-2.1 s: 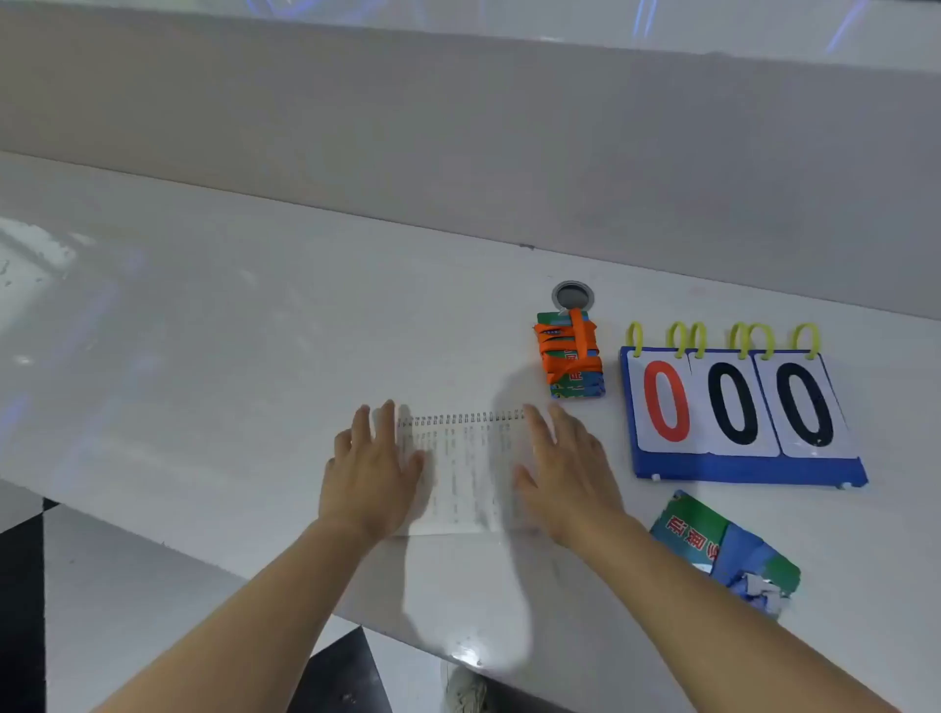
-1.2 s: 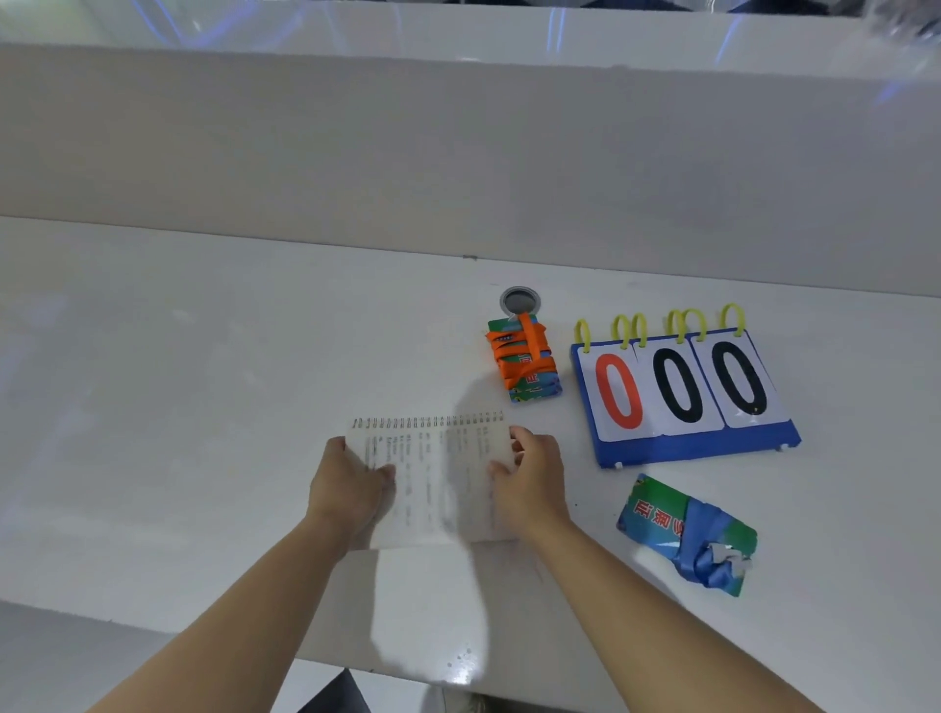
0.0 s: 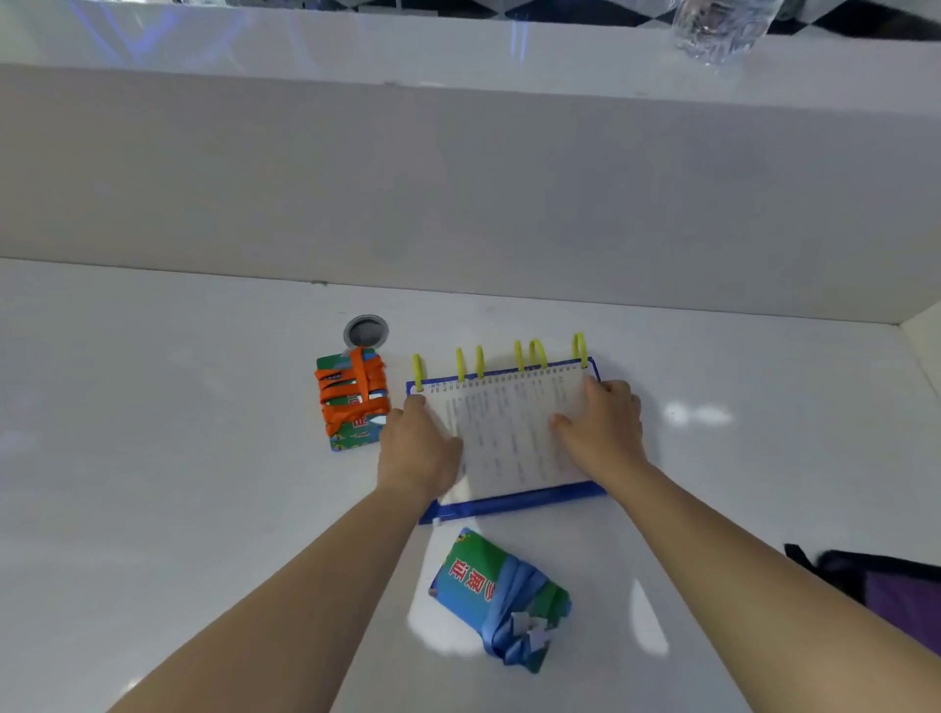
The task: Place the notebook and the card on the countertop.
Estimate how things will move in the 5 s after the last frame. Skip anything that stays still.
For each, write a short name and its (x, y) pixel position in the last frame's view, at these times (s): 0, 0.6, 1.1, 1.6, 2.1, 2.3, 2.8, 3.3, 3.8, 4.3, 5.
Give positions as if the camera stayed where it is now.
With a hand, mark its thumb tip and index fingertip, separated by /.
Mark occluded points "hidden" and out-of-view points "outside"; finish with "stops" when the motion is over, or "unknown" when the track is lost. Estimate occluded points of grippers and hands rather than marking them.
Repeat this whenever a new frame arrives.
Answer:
white spiral notebook: (509, 435) (517, 450) (524, 459) stops
card with orange lanyard: (353, 397) (353, 397) (353, 397) (354, 397) (364, 404) (364, 406) (373, 406) (466, 448) (477, 448) (463, 446) (481, 453)
card with blue lanyard: (500, 598) (500, 598) (500, 598) (500, 598) (496, 601) (501, 608) (543, 554) (559, 466) (555, 459) (568, 463) (554, 459)
left hand: (457, 433)/(421, 397) (465, 445)/(424, 426) (461, 441)/(421, 412) (353, 387)/(298, 377) (371, 386)/(338, 385) (369, 390)/(350, 389) (377, 387)/(356, 372) (480, 427)/(454, 411) (494, 418)/(462, 378) (558, 436)/(536, 434) (470, 428)/(443, 397)
right hand: (557, 413)/(576, 397) (562, 429)/(606, 394) (573, 447)/(612, 412) (497, 465)/(504, 444) (472, 612)/(504, 566) (479, 619)/(507, 575) (529, 579)/(549, 537) (581, 475)/(560, 437) (567, 436)/(576, 379) (581, 433)/(605, 410) (570, 433)/(585, 399)

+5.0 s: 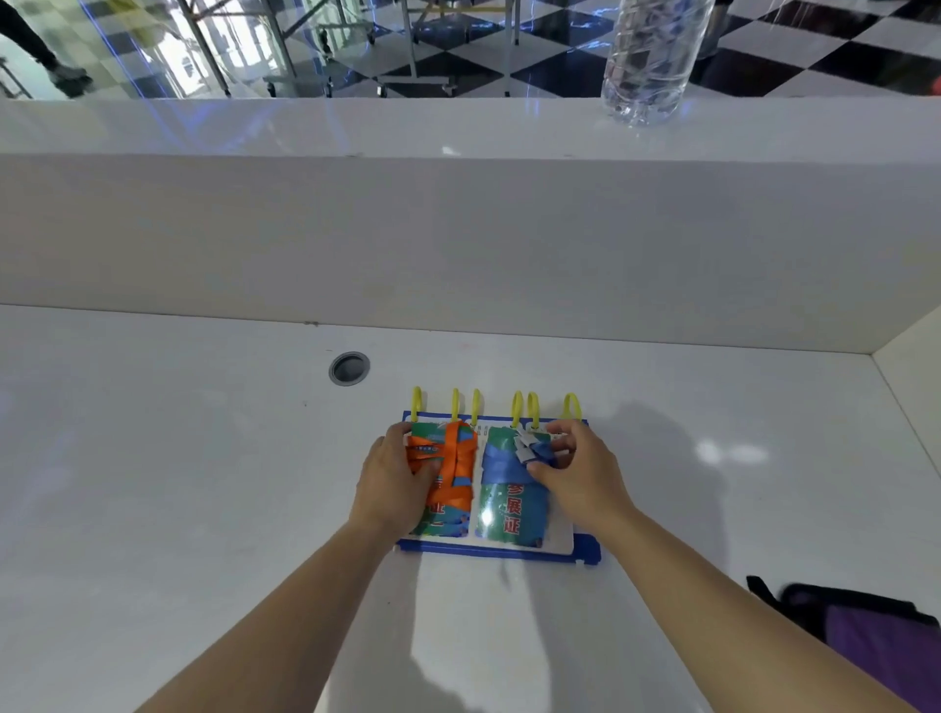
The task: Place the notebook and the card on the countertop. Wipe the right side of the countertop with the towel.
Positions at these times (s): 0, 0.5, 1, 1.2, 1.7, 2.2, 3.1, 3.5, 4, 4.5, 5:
card with orange lanyard: (443, 479) (443, 479) (442, 482) (443, 474) (459, 468) stops
purple towel with black trim: (873, 647) (873, 647) (873, 647) (873, 647) (873, 647) (873, 647) outside outside outside (936, 449) (901, 398)
left hand: (435, 456)/(413, 427) (404, 433)/(377, 441) (411, 439)/(419, 457) (415, 436)/(420, 451) (488, 434)/(474, 408) (717, 550)/(696, 506) (700, 606)/(686, 562) (693, 569)/(679, 515) (684, 476)/(662, 433) (676, 446)/(646, 406) (679, 446)/(646, 406)
right hand: (529, 461)/(545, 428) (519, 464)/(586, 443) (515, 473)/(585, 460) (519, 467)/(583, 452) (606, 457)/(639, 429) (809, 540)/(804, 500) (837, 698)/(867, 637) (819, 627)/(854, 568) (807, 515)/(833, 468) (814, 438)/(841, 401) (802, 396)/(827, 362)

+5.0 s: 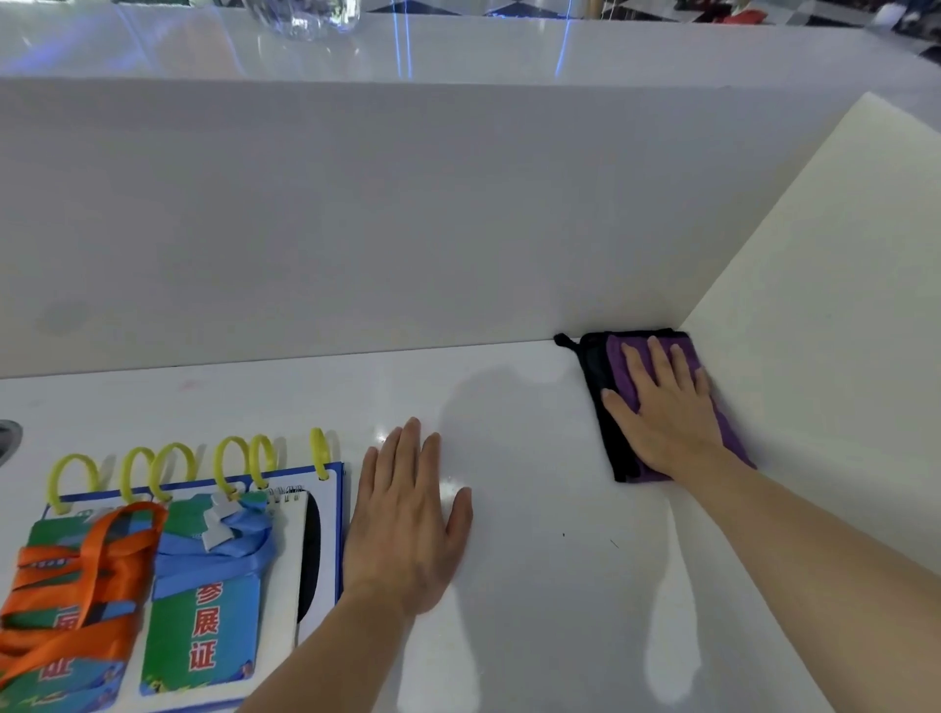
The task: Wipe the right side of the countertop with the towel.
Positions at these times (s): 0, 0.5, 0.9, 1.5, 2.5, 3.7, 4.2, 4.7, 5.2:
purple towel with black trim: (660, 406) (529, 430) (488, 439) (650, 407) (465, 476) (727, 540) (575, 632) (517, 685) (696, 636)
left hand: (460, 484)/(430, 432) (440, 490)/(415, 452) (427, 497)/(414, 448) (436, 494)/(425, 459) (448, 639)/(442, 591) (449, 637)/(437, 580) (425, 653)/(430, 583) outside/(404, 662) outside/(418, 679)
right hand: (609, 389)/(634, 344) (472, 424)/(481, 366) (431, 435)/(442, 378) (603, 394)/(620, 347) (407, 490)/(402, 425) (672, 531)/(688, 466) (509, 638)/(524, 545) (449, 704)/(467, 599) (641, 648)/(649, 554)

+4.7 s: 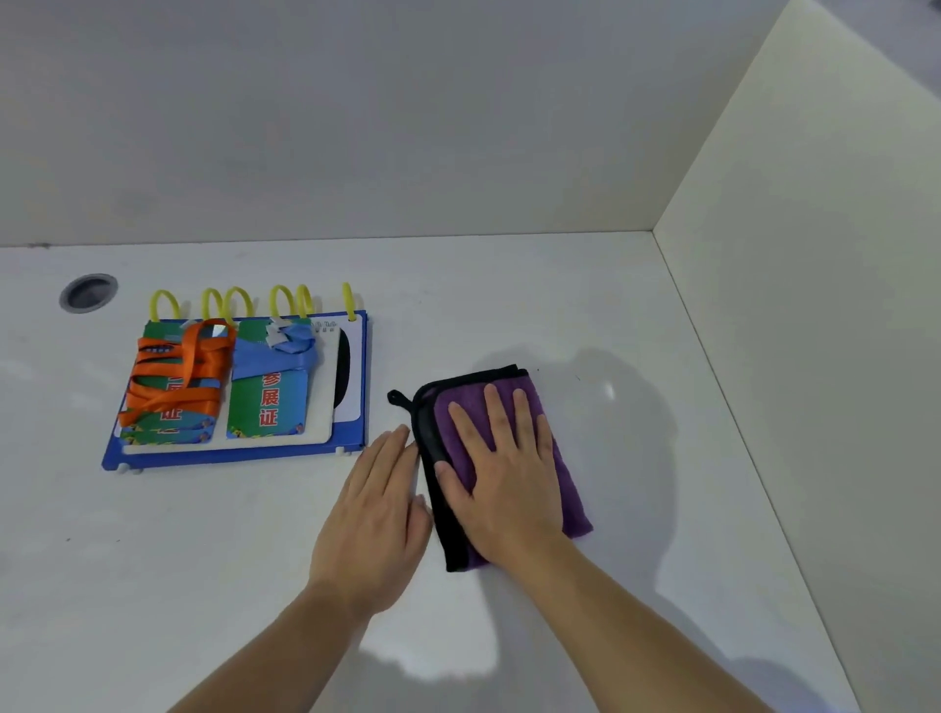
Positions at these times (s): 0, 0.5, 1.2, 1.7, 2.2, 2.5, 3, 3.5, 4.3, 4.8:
purple towel with black trim: (496, 466) (629, 443) (620, 477) (511, 516) (646, 526) (725, 532) (589, 575) (545, 589) (550, 568) (374, 572)
left hand: (415, 494)/(413, 439) (419, 498)/(423, 449) (415, 499)/(417, 455) (407, 499)/(415, 456) (404, 503)/(413, 463) (404, 502)/(413, 465) (402, 501)/(412, 465) (404, 494)/(413, 462) (345, 537)/(361, 496) (197, 561)/(226, 526)
right hand: (444, 459)/(460, 403) (587, 436)/(603, 383) (571, 476)/(585, 416) (455, 527)/(468, 461) (598, 530)/(614, 466) (680, 533)/(693, 473) (528, 583)/(548, 511) (496, 608)/(512, 530) (485, 587)/(502, 513) (268, 602)/(296, 521)

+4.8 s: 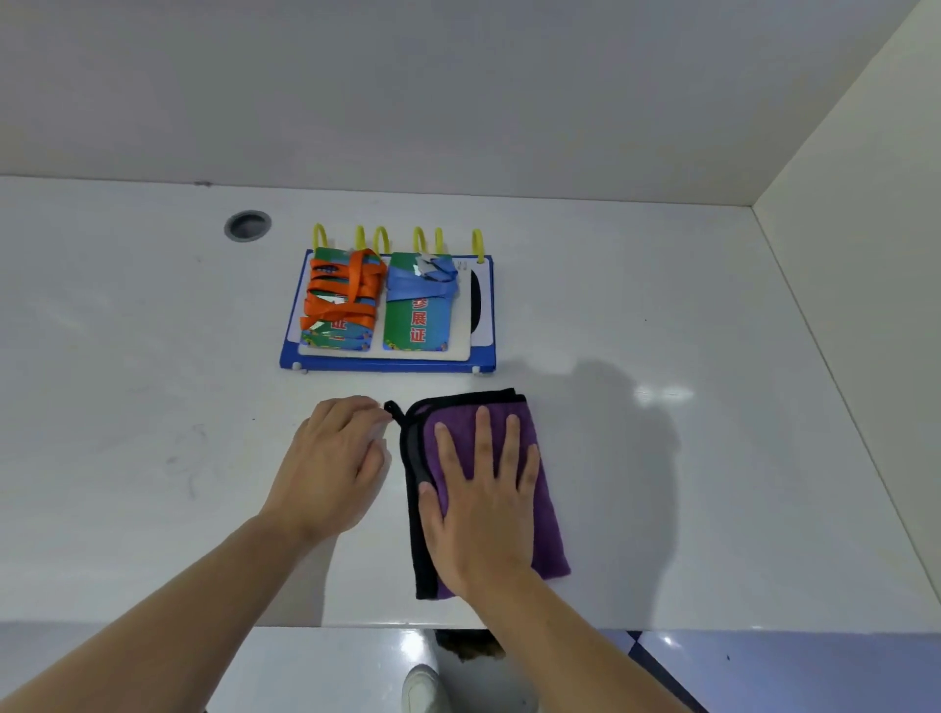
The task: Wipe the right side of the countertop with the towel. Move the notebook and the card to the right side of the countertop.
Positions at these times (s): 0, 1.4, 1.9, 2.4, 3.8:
white spiral notebook: (387, 306) (396, 312) (532, 260) (651, 231) (687, 252)
blue flip scoreboard with yellow rings: (393, 310) (404, 313) (535, 263) (651, 234) (685, 254)
card with orange lanyard: (343, 298) (350, 306) (486, 252) (608, 225) (646, 253)
card with blue lanyard: (421, 301) (425, 306) (557, 255) (676, 225) (710, 239)
purple towel with black trim: (479, 491) (459, 492) stops
left hand: (371, 440)/(386, 420) (348, 301)/(331, 303) (489, 243)/(450, 242) (614, 213)/(563, 216) (635, 230)/(583, 234)
right hand: (425, 482)/(446, 421) (438, 312)/(488, 298) (573, 260)/(612, 253) (692, 228)/(716, 221) (733, 233)/(769, 218)

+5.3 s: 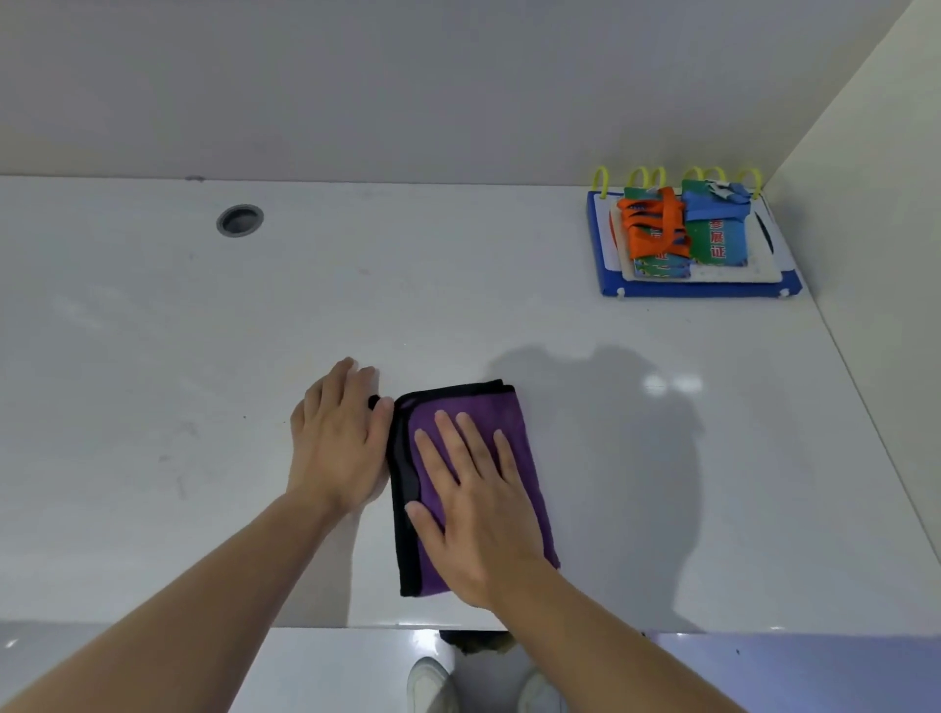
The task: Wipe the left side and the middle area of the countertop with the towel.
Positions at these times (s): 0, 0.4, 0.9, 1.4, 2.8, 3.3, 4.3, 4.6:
purple towel with black trim: (469, 487) (531, 433) (563, 372) (545, 330) (462, 293) (488, 287) (426, 310) (475, 316)
left hand: (378, 403)/(374, 382) (376, 370)/(368, 350) (325, 309)/(313, 295) (329, 295)/(316, 272) (327, 296)/(315, 268) (321, 297)/(313, 269) (303, 299)/(295, 267) (292, 317)/(288, 285)
right hand: (415, 498)/(428, 429) (479, 433)/(495, 377) (518, 334)/(543, 300) (499, 286)/(521, 256) (398, 261)/(416, 221) (424, 252)/(445, 217) (352, 282)/(367, 243) (404, 284)/(421, 246)

